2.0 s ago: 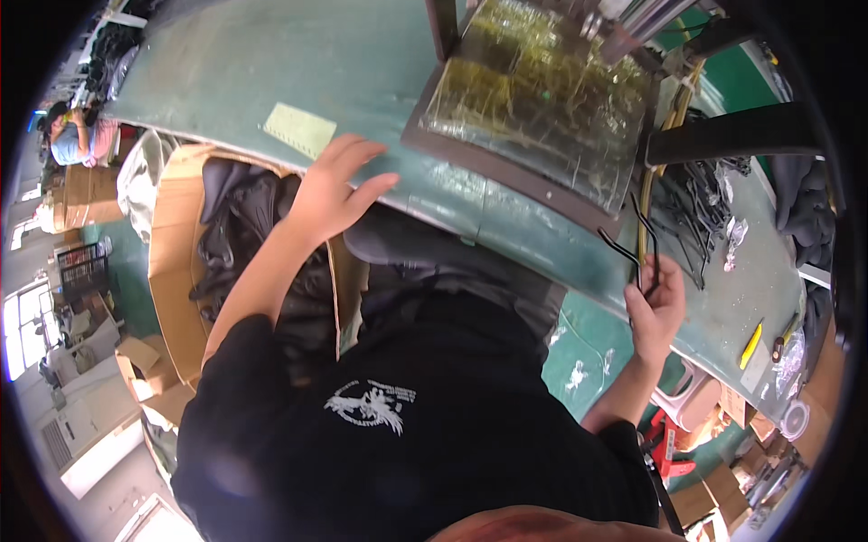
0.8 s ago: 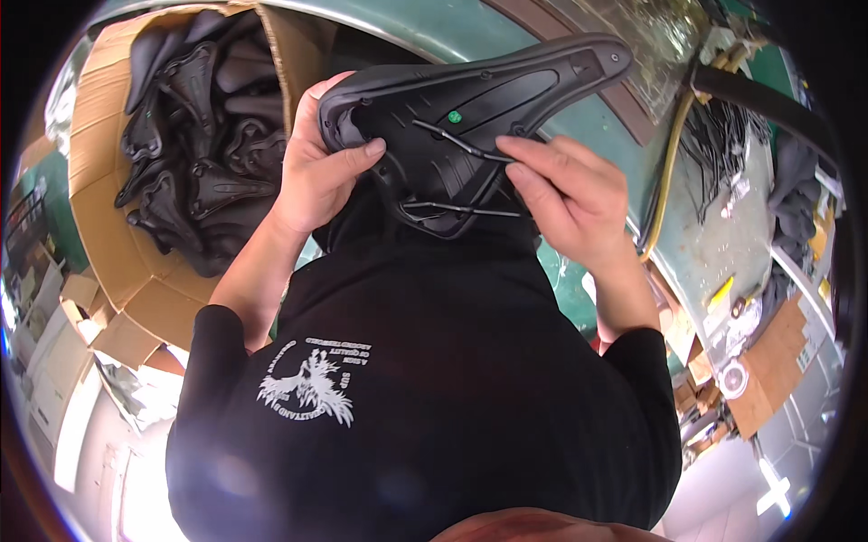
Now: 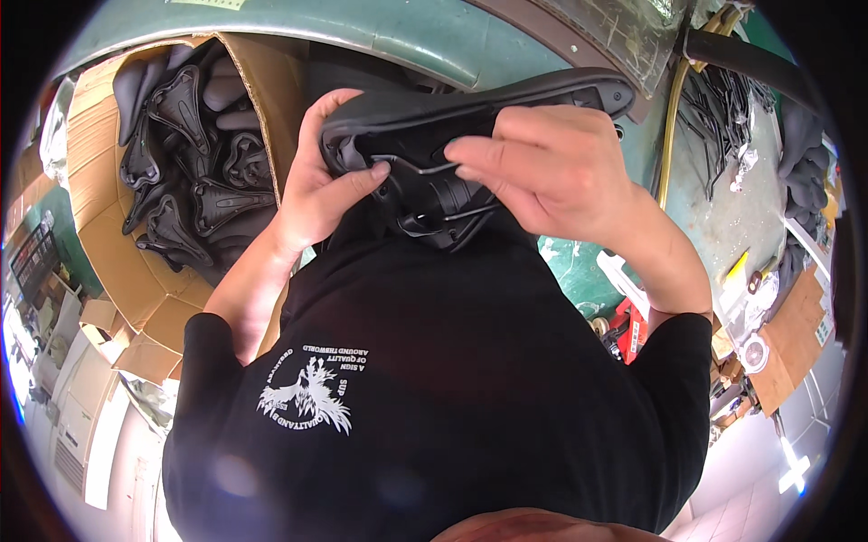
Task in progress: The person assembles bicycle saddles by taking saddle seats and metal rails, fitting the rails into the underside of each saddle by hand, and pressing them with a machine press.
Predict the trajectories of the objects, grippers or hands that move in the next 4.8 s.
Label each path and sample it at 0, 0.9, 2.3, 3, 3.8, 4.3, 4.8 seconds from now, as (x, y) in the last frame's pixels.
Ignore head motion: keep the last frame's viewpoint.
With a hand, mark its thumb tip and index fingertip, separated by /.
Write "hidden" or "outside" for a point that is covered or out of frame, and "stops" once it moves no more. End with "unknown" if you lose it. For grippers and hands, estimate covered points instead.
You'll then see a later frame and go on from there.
black bicycle saddle: (441, 142) outside (765, 167) hidden hidden hidden hidden
black metal saddle rail: (445, 187) outside hidden hidden hidden hidden hidden
black bicycle saddle: hidden hidden hidden hidden (276, 50) (199, 143) outside
black metal saddle rail: hidden hidden hidden hidden (748, 204) (698, 167) (676, 91)
left hand: (381, 172)/(357, 93) (556, 4)/outside (651, 49)/(662, 47) (164, 129)/(175, 131) (312, 76)/(293, 65) (157, 183)/(158, 167) (364, 39)/outside
right hand: (476, 174)/(463, 155) (618, 2)/outside (712, 124)/(732, 133) (737, 179)/(754, 165) (733, 249)/(748, 224) (691, 200)/(712, 147) (663, 148)/(696, 94)

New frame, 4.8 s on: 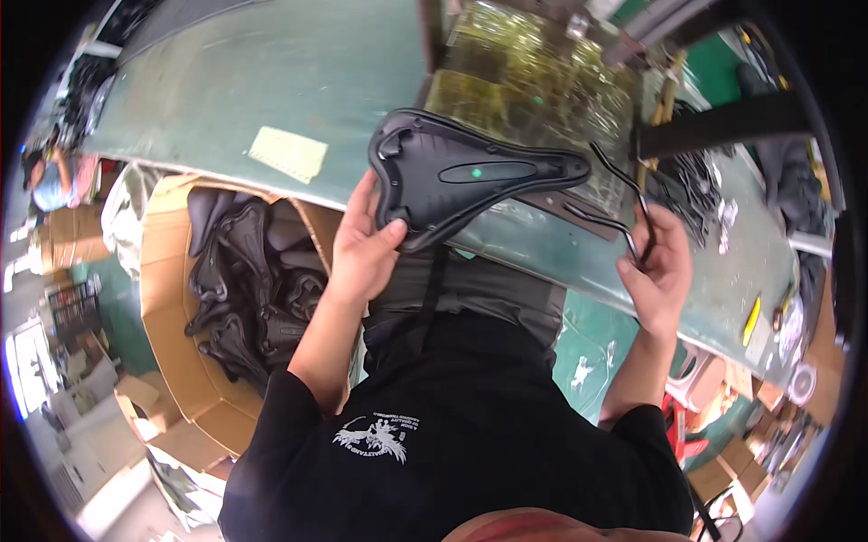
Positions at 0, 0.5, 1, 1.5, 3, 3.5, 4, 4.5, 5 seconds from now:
black bicycle saddle: (458, 172) (507, 235) (512, 296) (520, 306) (570, 84) (563, 103) (736, 229) hidden hidden
black metal saddle rail: (624, 214) (543, 273) (523, 343) (521, 345) (575, 66) (570, 83) hidden hidden hidden
left hand: (404, 225)/(375, 171) (467, 227)/(469, 179) (471, 296)/(482, 254) (469, 306)/(493, 267) (550, 93)/(533, 94) (535, 104)/(519, 69) (548, 193)/(565, 168) (226, 223)/(242, 242) (309, 281)/(300, 284)
right hand: (620, 266)/(642, 206) (569, 262)/(569, 243) (552, 327)/(545, 311) (550, 335)/(544, 320) (574, 120)/(595, 97) (582, 123)/(615, 108) (668, 232)/(693, 226) (728, 187)/(732, 178) (706, 247)/(724, 220)

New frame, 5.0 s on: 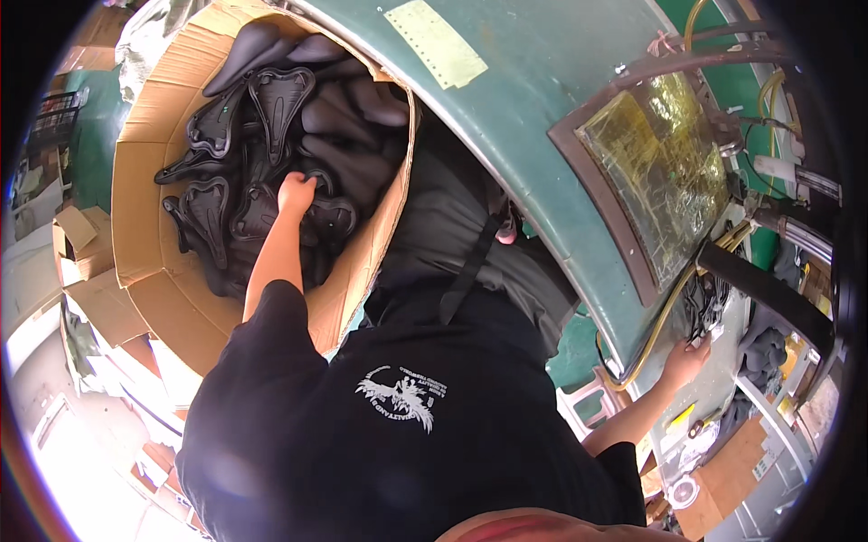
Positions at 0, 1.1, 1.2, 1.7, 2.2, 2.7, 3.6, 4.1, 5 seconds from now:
black bicycle saddle: (315, 187) (187, 118) (173, 74) (591, 182) (589, 275) (570, 323) (555, 317) (675, 221) (695, 196)
black metal saddle rail: hidden (709, 360) (698, 350) (655, 331) (605, 316) (551, 351) (549, 352) (681, 219) (706, 187)
left hand: (312, 179)/(299, 178) (175, 145)/(146, 143) (154, 128)/(115, 118) (555, 152)/(542, 75) (582, 244)/(587, 212) (568, 300)/(573, 288) (554, 303)/(564, 288) (674, 211)/(667, 184) (676, 191)/(664, 185)
right hand: (688, 341)/(711, 331) (698, 362)/(707, 349) (691, 349)/(701, 336) (665, 344)/(670, 328) (626, 312)/(634, 298) (570, 349)/(584, 342) (557, 341)/(578, 344) (669, 238)/(707, 228) (679, 216)/(711, 207)

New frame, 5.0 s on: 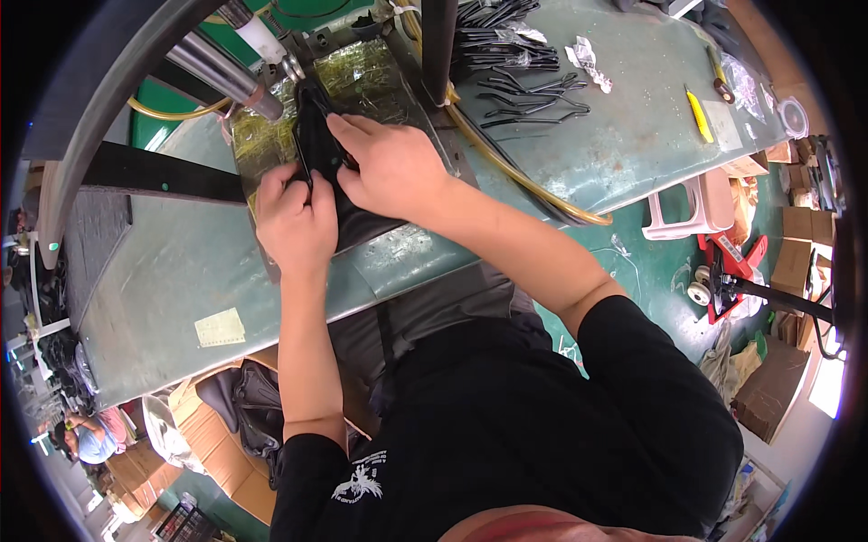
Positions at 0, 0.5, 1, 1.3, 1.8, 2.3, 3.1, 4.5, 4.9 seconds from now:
black bicycle saddle: (320, 142) (315, 138) (333, 233) (383, 278) (407, 282) (605, 19) hidden hidden hidden
black metal saddle rail: (309, 129) (307, 127) (329, 226) (388, 306) (411, 315) hidden hidden hidden hidden
black bicycle saddle: hidden hidden hidden hidden hidden hidden hidden (230, 374) (255, 274)
black metal saddle rail: hidden hidden hidden hidden hidden hidden hidden (574, 174) (487, 151)
left hand: (313, 173)/(307, 188) (298, 155)/(276, 149) (290, 273)/(270, 243) (338, 322)/(314, 316) (363, 325)/(335, 323) (390, 328)/(372, 297) (347, 397)/(345, 405) (247, 353)/(243, 360) (321, 283)/(309, 259)
right hand: (346, 161)/(334, 116) (314, 148)/(350, 83) (408, 153)/(405, 115) (400, 261)/(379, 192) (449, 263)/(413, 210) outside (581, 108)/(560, 60) (594, 212)/(589, 161) (495, 195)/(499, 142)

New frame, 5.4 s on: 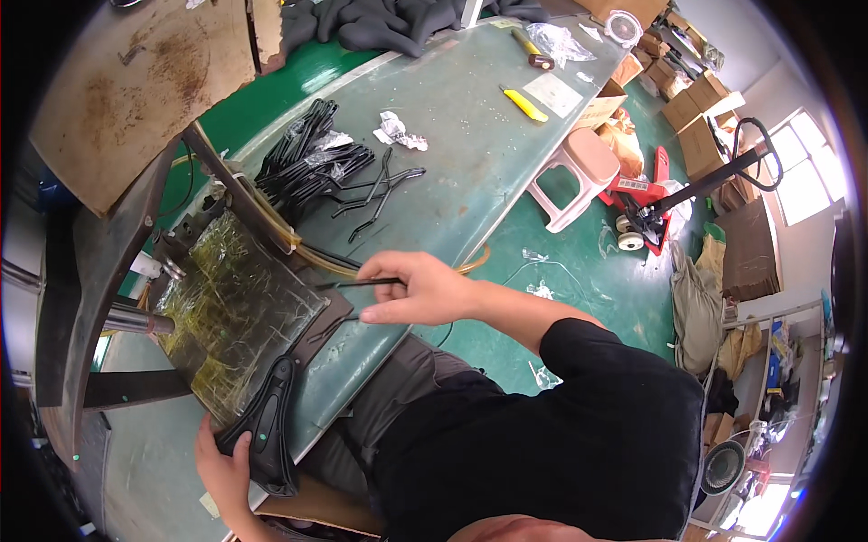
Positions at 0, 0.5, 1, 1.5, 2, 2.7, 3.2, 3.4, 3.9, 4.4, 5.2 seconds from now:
black bicycle saddle: (269, 431) (338, 433) (332, 427) (341, 419) (366, 420) (358, 442) (357, 445) (357, 442) (304, 417) (208, 315) (243, 340)
black metal saddle rail: (350, 298) (334, 403) (355, 421) (377, 422) (391, 425) (386, 439) (377, 463) (373, 460) (306, 422) (194, 308) (223, 334)
left hand: (245, 440)/(208, 417) (312, 459)/(303, 442) (300, 465)/(297, 430) (306, 459)/(303, 414) (327, 457)/(324, 415) (324, 470)/(328, 421) (332, 468)/(335, 426) (333, 465)/(342, 423) (285, 451)/(277, 418) (217, 337)/(217, 348) (226, 363)/(206, 354)
right hand: (368, 316)/(362, 285) (345, 383)/(338, 375) (362, 408)/(356, 401) (375, 416)/(368, 407) (390, 414)/(382, 407) (387, 415)/(370, 413) (380, 441)/(363, 439) (375, 438)/(358, 435) (306, 420)/(276, 404) (232, 319)/(215, 294) (268, 318)/(239, 286)

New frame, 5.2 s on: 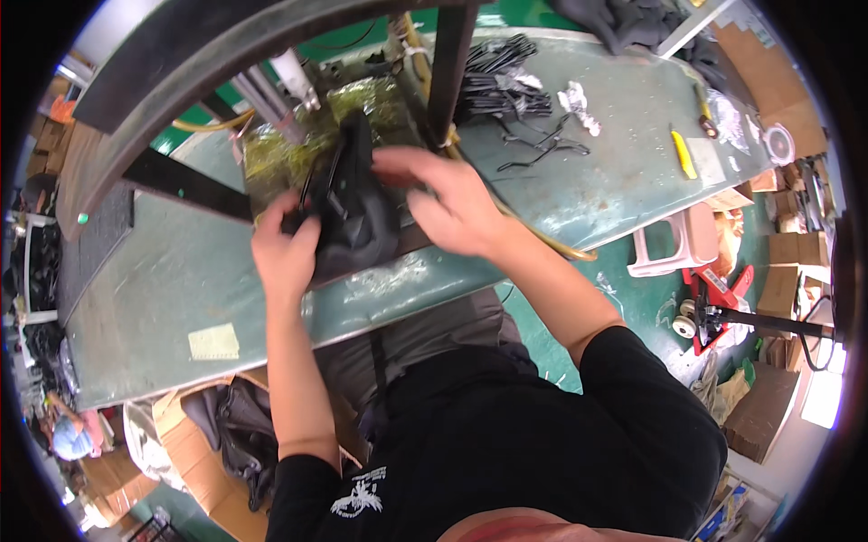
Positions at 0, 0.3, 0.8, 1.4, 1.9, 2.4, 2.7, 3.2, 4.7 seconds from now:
black bicycle saddle: (346, 203) (530, 199) hidden hidden hidden hidden hidden hidden hidden
black bicycle saddle: hidden hidden hidden (310, 487) (298, 478) (282, 484) (189, 433) (345, 300) (413, 358)
black metal saddle rail: hidden hidden hidden hidden (627, 139) (578, 142) (543, 134) (470, 250) (410, 393)
left hand: (315, 216)/(297, 197) (344, 255)/(350, 231) (230, 368)/(229, 357) (380, 431)/(381, 437) (296, 464)/(285, 461) (279, 486)/(262, 484) (181, 458)/(167, 471) (308, 317)/(266, 284) (367, 364)/(384, 335)
right hand: (400, 193)/(387, 147) (488, 199)/(503, 161) (517, 55)/(534, 31) (581, 148)/(571, 109) (649, 137)/(653, 131) (605, 144)/(593, 140) (573, 137)/(550, 140) (493, 235)/(479, 231) (427, 375)/(420, 359)

